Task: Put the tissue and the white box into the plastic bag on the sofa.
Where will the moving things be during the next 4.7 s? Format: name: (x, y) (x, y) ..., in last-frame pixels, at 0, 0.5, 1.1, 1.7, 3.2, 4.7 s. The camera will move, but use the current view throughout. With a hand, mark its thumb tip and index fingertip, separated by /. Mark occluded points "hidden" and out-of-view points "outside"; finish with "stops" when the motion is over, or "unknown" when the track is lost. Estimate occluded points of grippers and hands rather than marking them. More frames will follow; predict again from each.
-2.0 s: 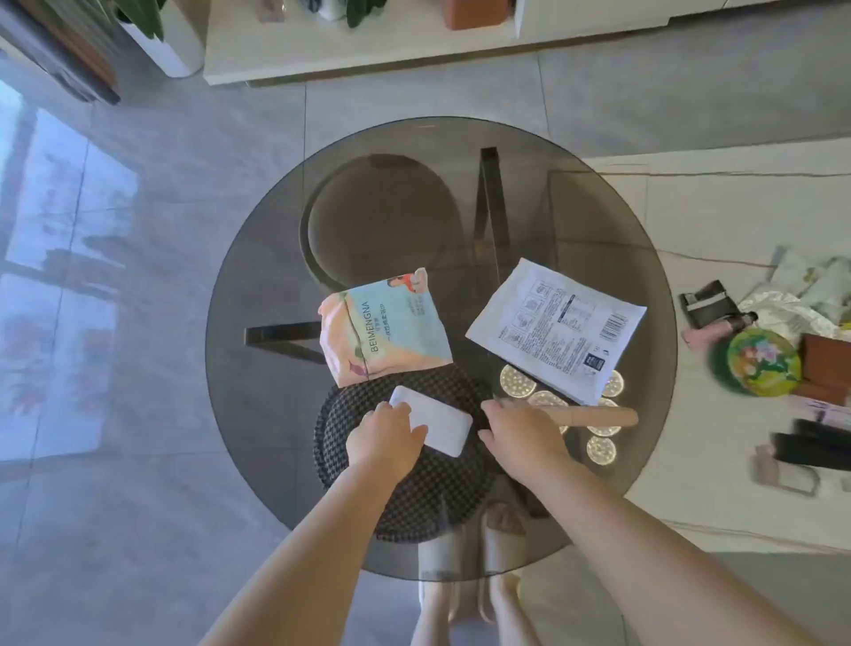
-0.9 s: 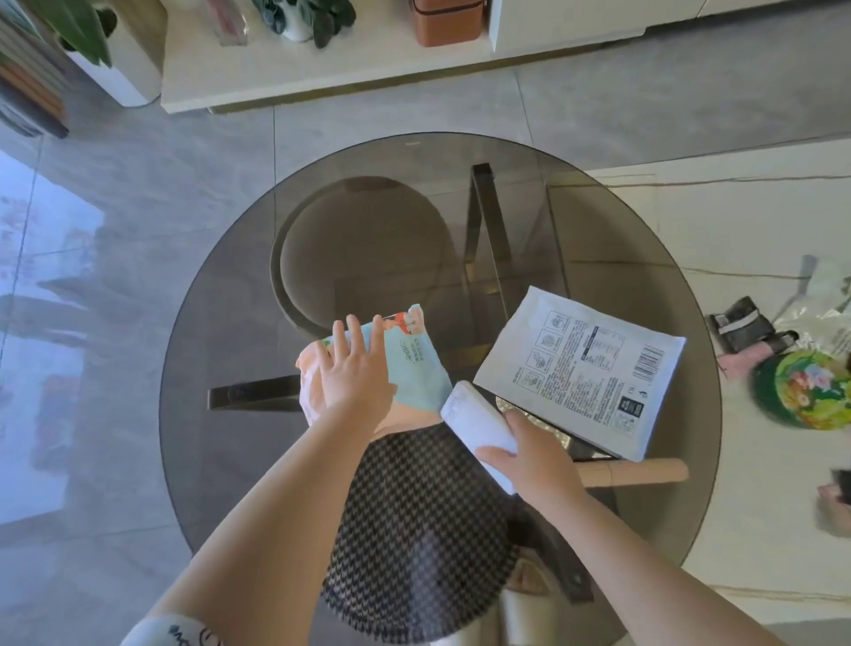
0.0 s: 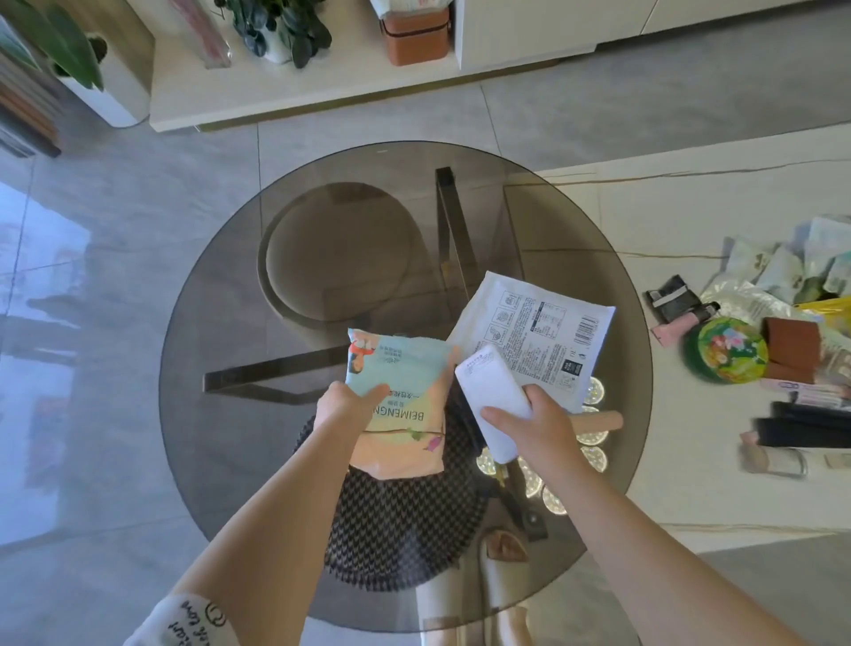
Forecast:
white rectangular power bank: (496, 400) (636, 445) outside hidden hidden hidden
blue and peach tissue pack: (399, 402) (505, 396) outside hidden hidden hidden
left hand: (384, 383)/(358, 396) (481, 413)/(476, 393) outside unknown
right hand: (480, 407)/(504, 405) (638, 471)/(639, 448) outside unknown

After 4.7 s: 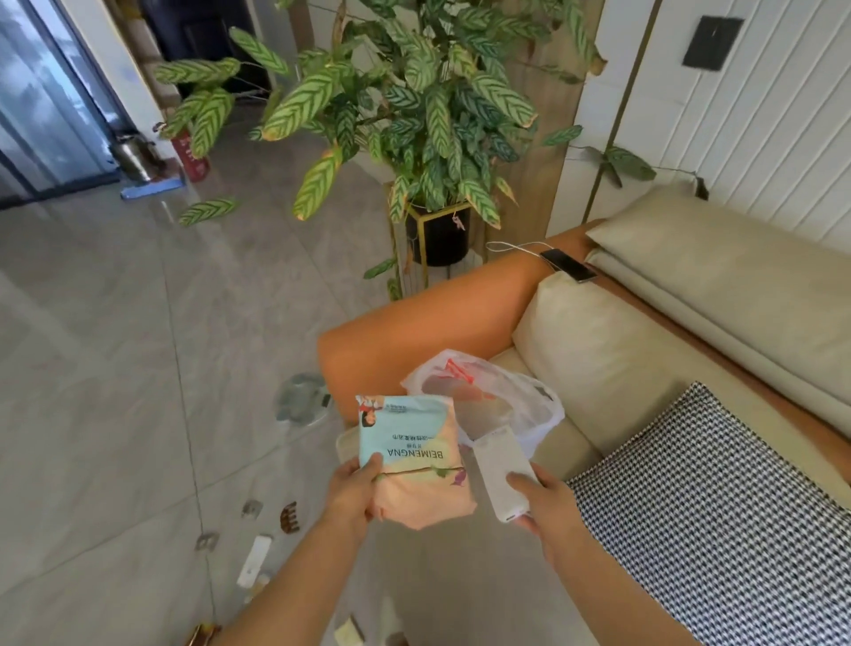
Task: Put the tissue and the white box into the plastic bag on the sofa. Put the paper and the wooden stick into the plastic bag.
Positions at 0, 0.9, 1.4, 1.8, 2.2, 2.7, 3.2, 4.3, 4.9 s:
white rectangular power bank: (507, 473) (520, 397) (498, 407) (496, 412) (497, 405) (500, 417) (500, 417) hidden hidden
blue and peach tissue pack: (414, 459) (470, 405) (469, 408) (462, 418) (464, 410) (463, 420) (463, 420) (463, 420) hidden
left hand: (382, 457)/(386, 459) (448, 384)/(443, 393) (453, 396)/(455, 400) (440, 402)/(442, 396) (458, 405)/(460, 403) (458, 430)/(452, 430) (350, 515)/(343, 510) unknown
right hand: (509, 482)/(506, 468) (519, 395)/(517, 393) (503, 407)/(499, 409) (498, 423)/(506, 417) (484, 418)/(489, 415) (469, 431)/(471, 424) (372, 504)/(381, 506) unknown

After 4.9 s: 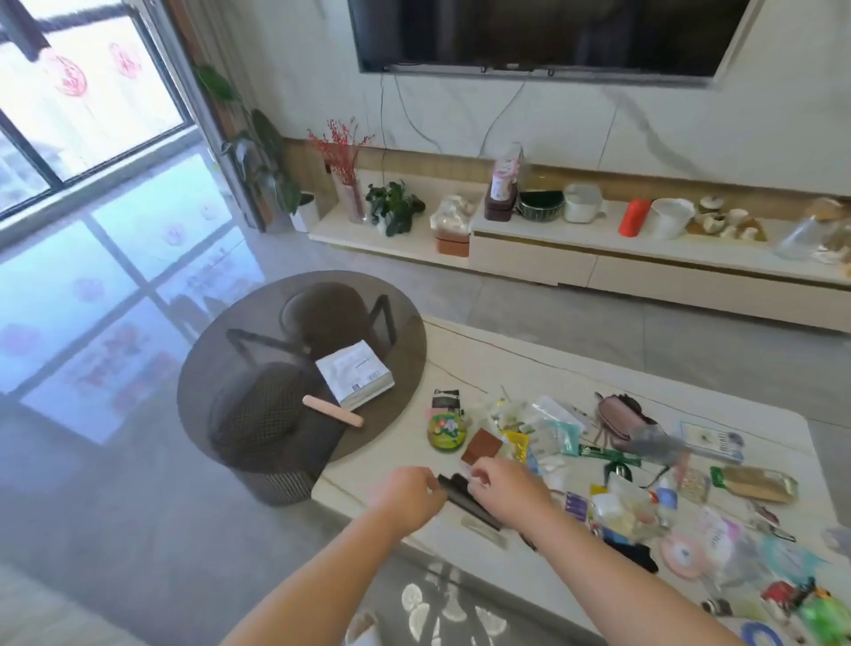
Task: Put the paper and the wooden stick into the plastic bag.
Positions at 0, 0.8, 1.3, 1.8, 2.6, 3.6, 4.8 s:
white printed paper packet: (355, 373) (355, 373) (355, 373) (349, 372) (354, 378) (482, 381) outside
flat wooden stick: (332, 410) (332, 410) (332, 410) (333, 412) (324, 410) (426, 379) outside
left hand: (443, 489)/(439, 490) (306, 422)/(309, 433) (323, 397)/(320, 396) (329, 398)/(324, 410) (320, 397)/(319, 400) (431, 359)/(439, 369) outside
right hand: (472, 478)/(470, 476) (351, 405)/(355, 405) (359, 371)/(362, 374) (368, 363)/(373, 359) (375, 372)/(377, 372) (489, 406)/(523, 396) outside

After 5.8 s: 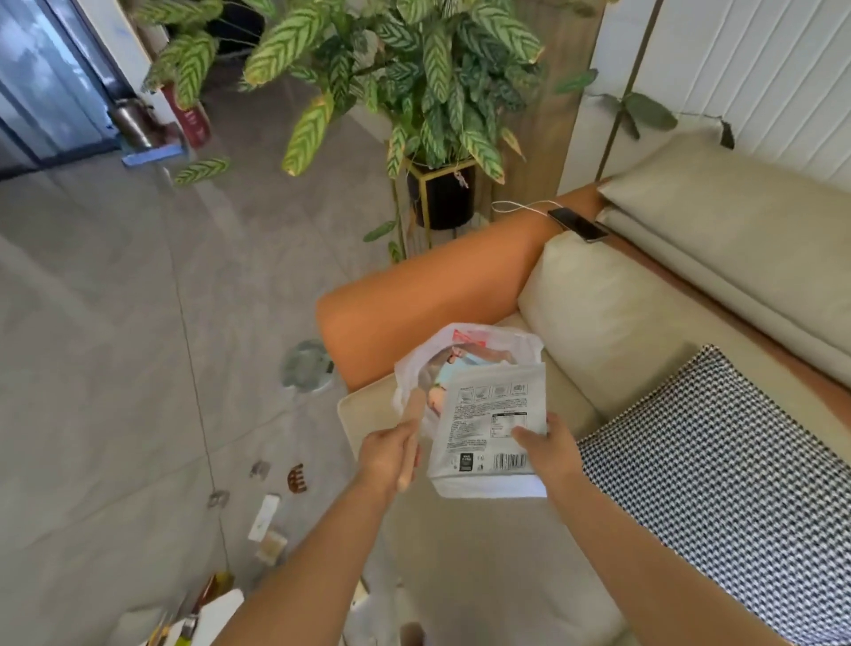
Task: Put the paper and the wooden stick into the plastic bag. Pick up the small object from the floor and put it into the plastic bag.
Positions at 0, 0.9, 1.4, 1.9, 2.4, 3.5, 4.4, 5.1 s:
white printed paper packet: (489, 430) (474, 372) (470, 372) (454, 374) stops
flat wooden stick: (411, 437) (439, 358) (422, 369) stops
slim white sachet: outside outside outside outside outside outside outside (380, 639)
left hand: (412, 423)/(419, 442) (438, 355)/(441, 368) (420, 373)/(392, 360) (409, 348)/(402, 348) (400, 358)/(385, 354) (293, 635)/(301, 638) outside outside
right hand: (516, 429)/(519, 415) (487, 371)/(502, 358) (485, 370)/(495, 358) (459, 373)/(481, 358) (465, 397)/(461, 393) (342, 593)/(344, 574) outside/(363, 639) (367, 645)/(370, 633)

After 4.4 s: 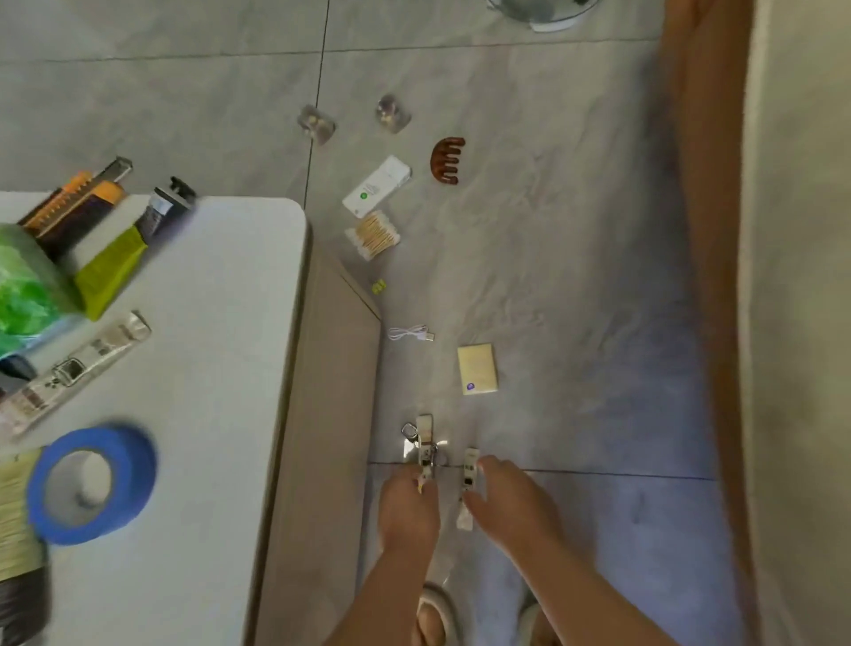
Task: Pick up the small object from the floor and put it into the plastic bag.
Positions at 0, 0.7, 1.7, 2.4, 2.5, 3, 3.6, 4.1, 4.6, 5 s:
slim white sachet: (424, 446) (412, 443) (415, 461) (406, 317) (455, 110) hidden hidden hidden hidden hidden
slim white sachet: (469, 487) (471, 461) (467, 415) outside hidden hidden hidden outside outside outside
metal keychain: (415, 437) (415, 437) (460, 431) hidden hidden hidden hidden hidden outside outside
yellow battery pack: hidden hidden (428, 469) (484, 349) (528, 294) hidden hidden outside outside outside
left hand: (426, 480)/(427, 476) (428, 449)/(422, 458) (438, 469)/(420, 475) (544, 276)/(531, 286) unknown
right hand: (464, 480)/(474, 459) (466, 463)/(473, 448) (455, 428)/(464, 426) (723, 253)/(795, 197) unknown

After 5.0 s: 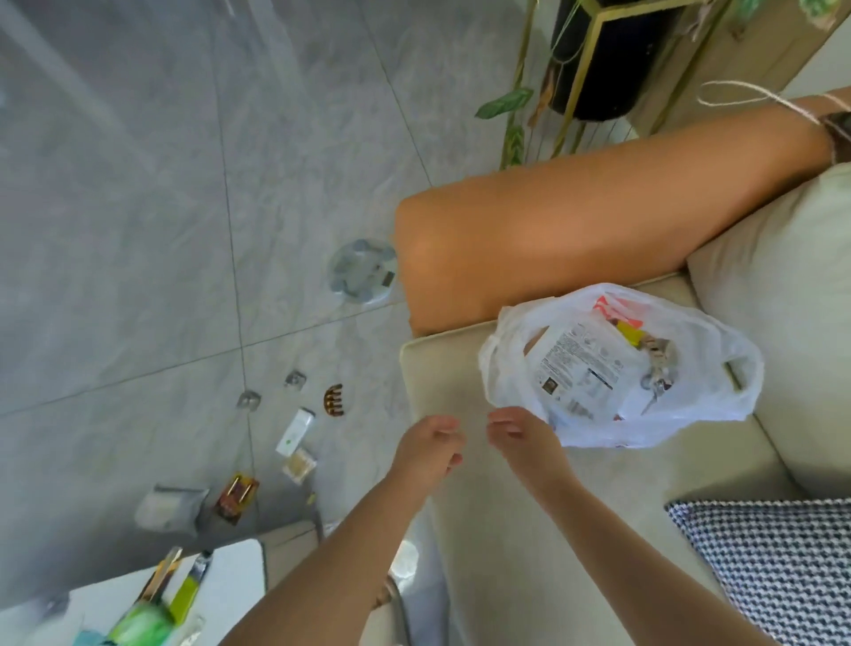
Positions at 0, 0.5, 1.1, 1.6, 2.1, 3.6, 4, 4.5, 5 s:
coiled white cable: (335, 525) (335, 525) (335, 525) (334, 523) (325, 504) (317, 506) (320, 498) (290, 456) (319, 365)
small pale yellow packet: (382, 535) (382, 535) (382, 535) (376, 535) (360, 480) (301, 475) (315, 468) (313, 426) (376, 382)
small yellow binder clip: (310, 498) (310, 498) (310, 498) (310, 498) (310, 498) hidden hidden hidden (333, 382)
pack of cotton swabs: (299, 465) (299, 465) (299, 465) (299, 465) (299, 465) (292, 463) (305, 455) (305, 399) (385, 327)
left hand: (461, 439)/(461, 423) (323, 516)/(326, 514) (319, 534)/(320, 532) (339, 519)/(345, 522) (330, 503)/(330, 508) (318, 500)/(327, 495) (321, 493)/(329, 491) (300, 458)/(298, 455) (330, 380)/(335, 359)
right hand: (495, 435)/(490, 430) (372, 495)/(378, 496) (358, 524)/(366, 513) (365, 528)/(381, 508) (348, 482)/(359, 471) (290, 476)/(290, 455) (302, 468)/(308, 454) (299, 421)/(306, 400) (368, 365)/(379, 341)

